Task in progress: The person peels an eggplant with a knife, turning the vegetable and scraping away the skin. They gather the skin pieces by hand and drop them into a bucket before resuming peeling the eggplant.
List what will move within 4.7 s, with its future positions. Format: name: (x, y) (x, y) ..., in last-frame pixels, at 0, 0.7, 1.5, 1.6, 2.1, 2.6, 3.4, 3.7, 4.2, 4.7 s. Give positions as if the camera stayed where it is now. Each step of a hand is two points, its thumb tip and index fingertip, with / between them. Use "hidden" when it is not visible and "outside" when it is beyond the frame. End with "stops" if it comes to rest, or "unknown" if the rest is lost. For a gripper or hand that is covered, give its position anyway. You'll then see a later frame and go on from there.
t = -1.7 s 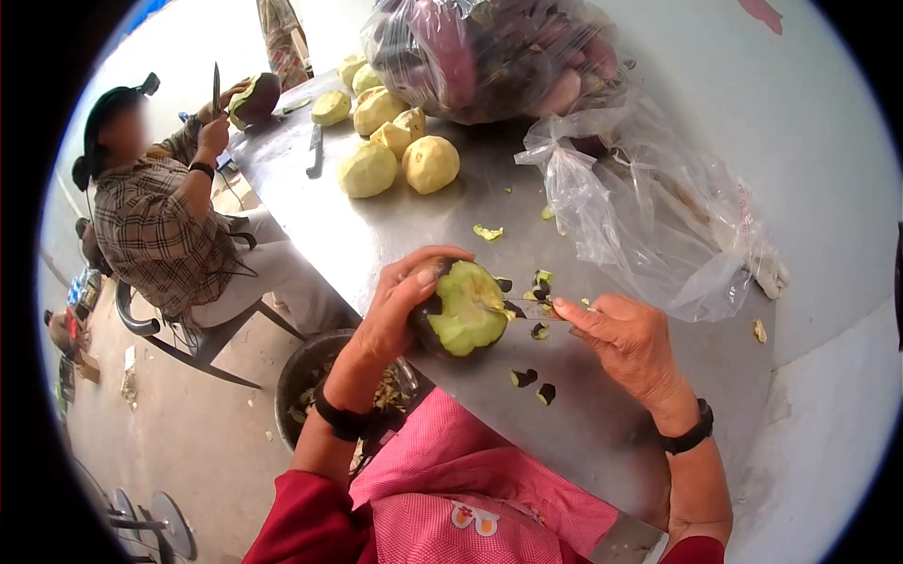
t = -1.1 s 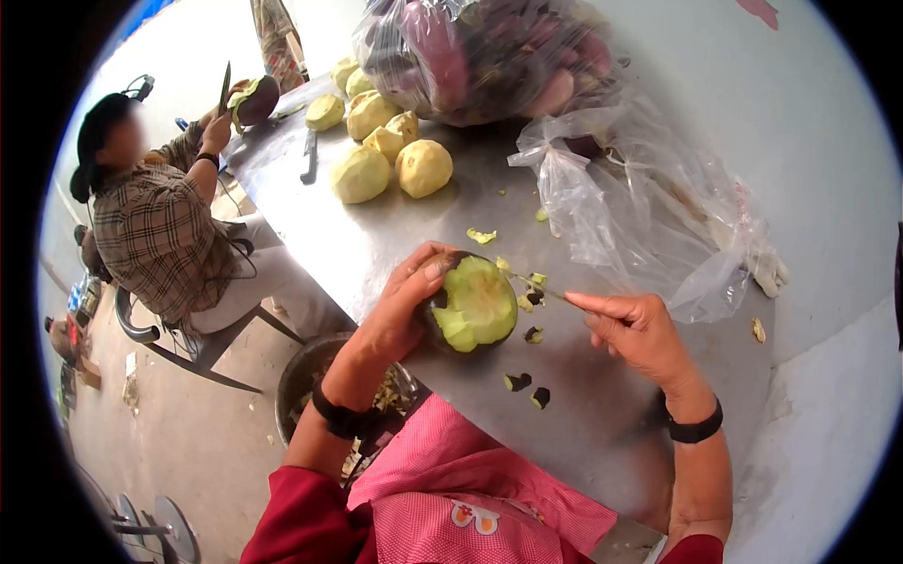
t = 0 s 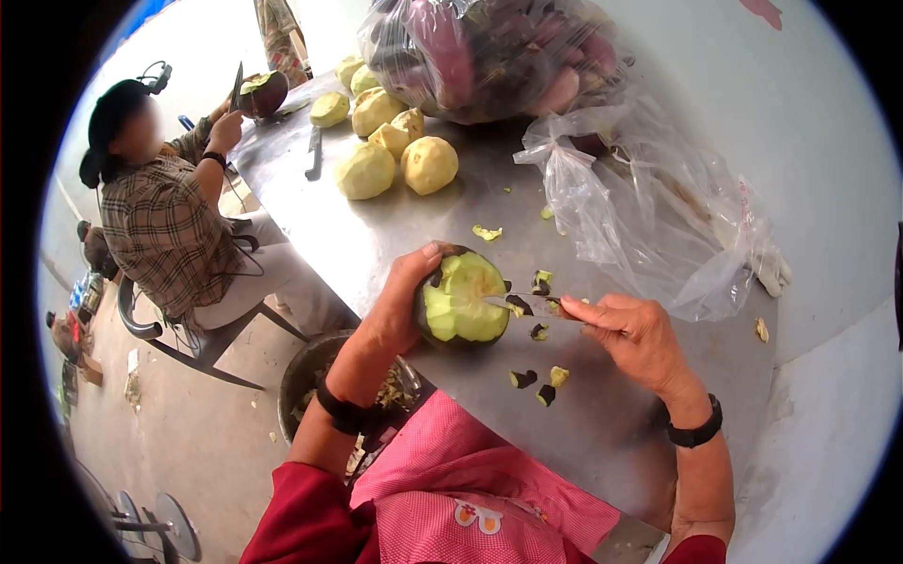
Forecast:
partly peeled round eggplant: (461, 298) (477, 279) (473, 277) (475, 281) (470, 277) (472, 285) (477, 290) (470, 291) (479, 299) (493, 301)
paring knife: (536, 307) (543, 280) (535, 276) (535, 279) (544, 294) (529, 312) (516, 307) (554, 301) (536, 322) (543, 326)
left hand: (430, 239)/(468, 249) (438, 242)/(463, 239) (448, 276)/(443, 239) (453, 283)/(461, 242) (490, 327)/(447, 227) (499, 341)/(450, 229) (498, 334)/(448, 235) (492, 334)/(449, 238) (499, 344)/(460, 246) (510, 340)/(476, 258)
right hand: (586, 328)/(563, 294) (573, 313)/(560, 276) (566, 316)/(553, 279) (572, 314)/(558, 276) (585, 325)/(561, 293) (569, 349)/(547, 302) (565, 369)/(538, 311) (589, 344)/(573, 299) (588, 365)/(565, 316) (582, 376)/(562, 321)

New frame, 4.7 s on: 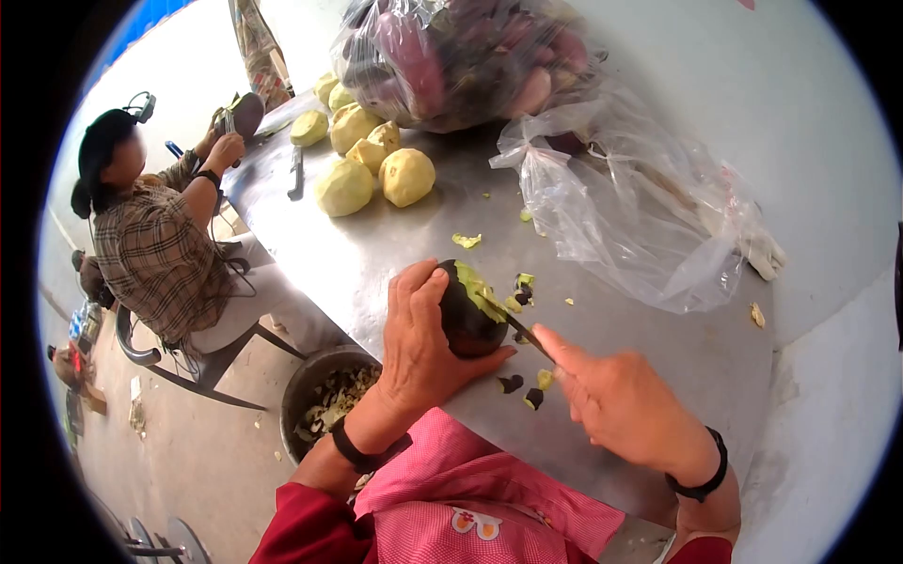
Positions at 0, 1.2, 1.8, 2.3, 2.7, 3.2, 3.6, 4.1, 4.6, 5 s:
partly peeled round eggplant: (471, 307) (433, 315) (438, 316) (443, 312) (440, 310) (441, 315) (445, 318) (447, 318) (455, 319) (446, 315)
paring knife: (522, 330) (516, 331) (507, 352) (504, 339) (502, 324) (505, 343) (516, 344) (508, 354) (507, 332) (507, 331)
left hand: (494, 345)/(449, 266) (447, 374)/(417, 257) (451, 376)/(426, 259) (468, 366)/(430, 259) (470, 345)/(404, 262) (469, 363)/(415, 262) (470, 368)/(420, 267) (471, 368)/(425, 265) (477, 360)/(427, 269) (476, 360)/(419, 263)
right hand: (565, 378)/(541, 323) (572, 364)/(538, 321) (575, 386)/(540, 355) (564, 395)/(532, 347) (557, 370)/(531, 327) (567, 385)/(539, 344) (585, 388)/(551, 346) (582, 396)/(549, 352) (585, 390)/(549, 340) (581, 377)/(540, 337)

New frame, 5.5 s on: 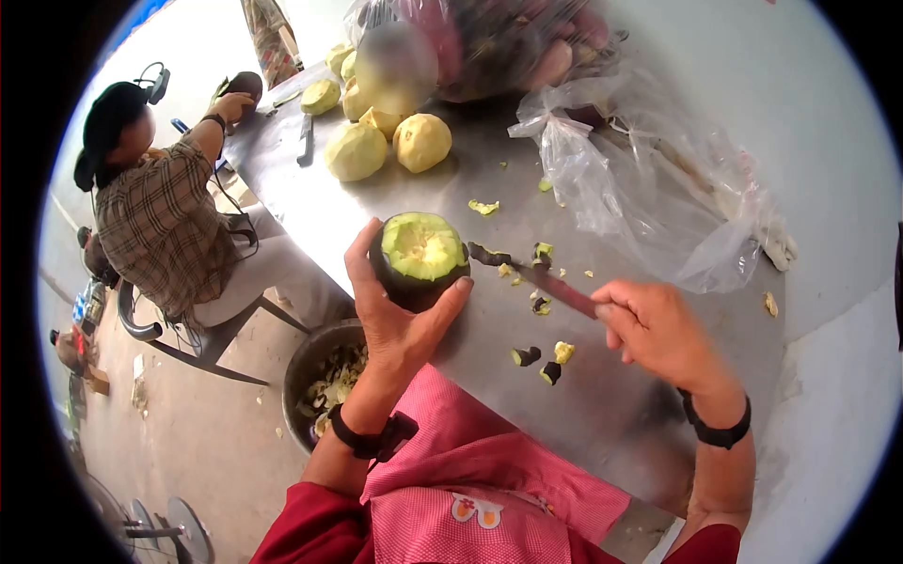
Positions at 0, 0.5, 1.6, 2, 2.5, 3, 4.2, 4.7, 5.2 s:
partly peeled round eggplant: (419, 259) (421, 256) (426, 257) (395, 219) (383, 217) stops
paring knife: (559, 289) (585, 271) (517, 231) (523, 173) (548, 246) (563, 256) (576, 288) (560, 298) (573, 285)
left hand: (461, 280)/(379, 218) (457, 282)/(375, 218) (459, 278)/(369, 213) (425, 240)/(348, 184) (416, 237)/(341, 186) (492, 308)/(458, 230) (510, 329)/(509, 295) (491, 301)/(471, 270) (439, 335)/(447, 359)
right hand: (603, 307)/(592, 304) (624, 291)/(606, 290) (560, 241)/(538, 226) (552, 176)/(543, 171) (594, 267)/(567, 244) (600, 284)/(579, 262) (615, 307)/(602, 281) (603, 317)/(590, 292) (610, 311)/(599, 284)

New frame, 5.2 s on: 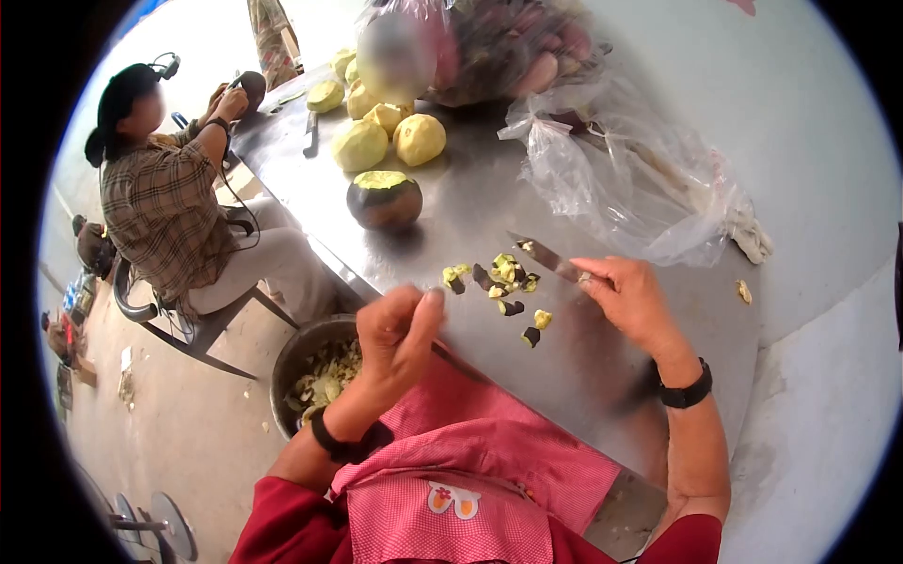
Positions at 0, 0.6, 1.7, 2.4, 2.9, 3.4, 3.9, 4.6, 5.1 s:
paring knife: (552, 261) (555, 277) (564, 252) stops
left hand: (431, 293)/(437, 319) (487, 398)/(484, 383) (522, 299)/(516, 285) (328, 322)/(327, 317) (517, 277)/(520, 266) (539, 317)/(520, 303) (544, 338)/(537, 318) (369, 353)/(357, 343) (538, 331)/(537, 316)
right hand: (585, 284)/(575, 261) (590, 289)/(573, 268) (597, 274)/(588, 252) (595, 272)/(587, 252) (590, 271)/(586, 251) stops

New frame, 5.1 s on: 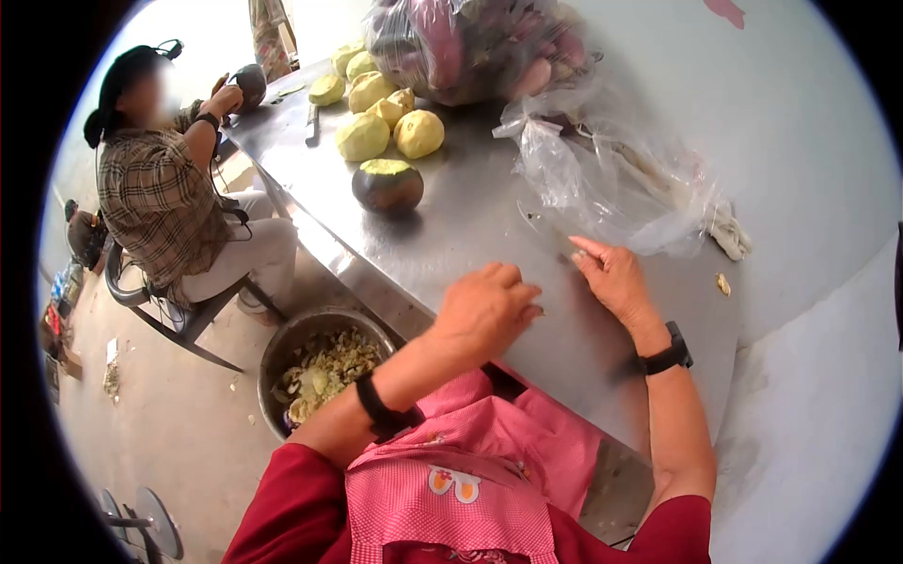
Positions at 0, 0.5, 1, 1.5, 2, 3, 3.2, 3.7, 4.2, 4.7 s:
partly peeled round eggplant: (387, 186) (387, 186) (387, 186) (387, 186) (387, 186) (387, 186) (387, 186) (387, 186) (466, 193) (484, 221)
paring knife: (552, 235) (551, 236) (539, 231) (467, 256) (373, 276) (403, 278) (402, 270) (531, 204) (583, 193) (498, 208)
left hand: (531, 308)/(530, 294) (543, 320)/(534, 308) (441, 272)/(431, 268) (324, 271)/(299, 237) (356, 309)/(317, 241) (309, 257)/(296, 242) (304, 267)/(298, 265) (393, 182)/(343, 141) (486, 222)/(434, 151) (506, 257)/(463, 179)
right hand: (576, 253)/(574, 236) (576, 253)/(573, 237) (567, 258)/(560, 232) (499, 284)/(482, 250) (404, 297)/(387, 269) (433, 295)/(414, 270) (445, 291)/(427, 266) (552, 236)/(546, 211) (589, 208)/(590, 175) (532, 248)/(530, 215)

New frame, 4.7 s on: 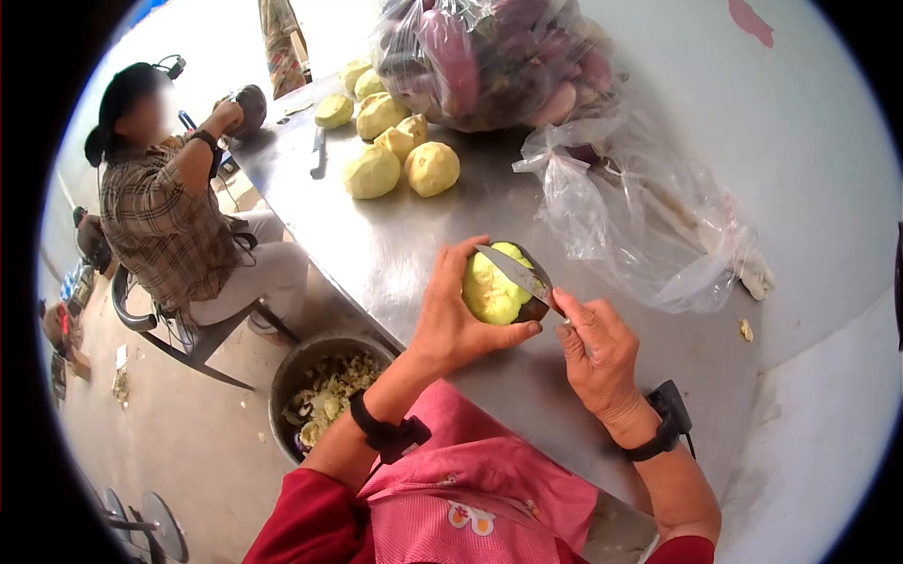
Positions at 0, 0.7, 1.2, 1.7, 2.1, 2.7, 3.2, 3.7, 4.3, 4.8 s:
partly peeled round eggplant: (504, 285) (503, 294) (504, 292) (503, 292) (504, 290) (502, 303) stops
paring knife: (519, 275) (523, 285) (531, 280) (496, 309) (498, 306) (557, 275) (503, 310) (496, 319) (500, 323) (510, 312)
left hand: (526, 326)/(480, 237) (529, 326)/(482, 248) (523, 325)/(481, 243) (522, 325)/(478, 245) (527, 325)/(481, 247) (526, 331)/(483, 252) (523, 342)/(491, 251) (523, 342)/(490, 258) stops
right hand: (555, 321)/(555, 286) (563, 327)/(559, 295) (559, 326)/(559, 288) (553, 343)/(537, 316) (551, 344)/(535, 314) (578, 317)/(572, 284) (554, 345)/(539, 316) (553, 350)/(535, 321) (557, 346)/(537, 321) (566, 338)/(549, 312)

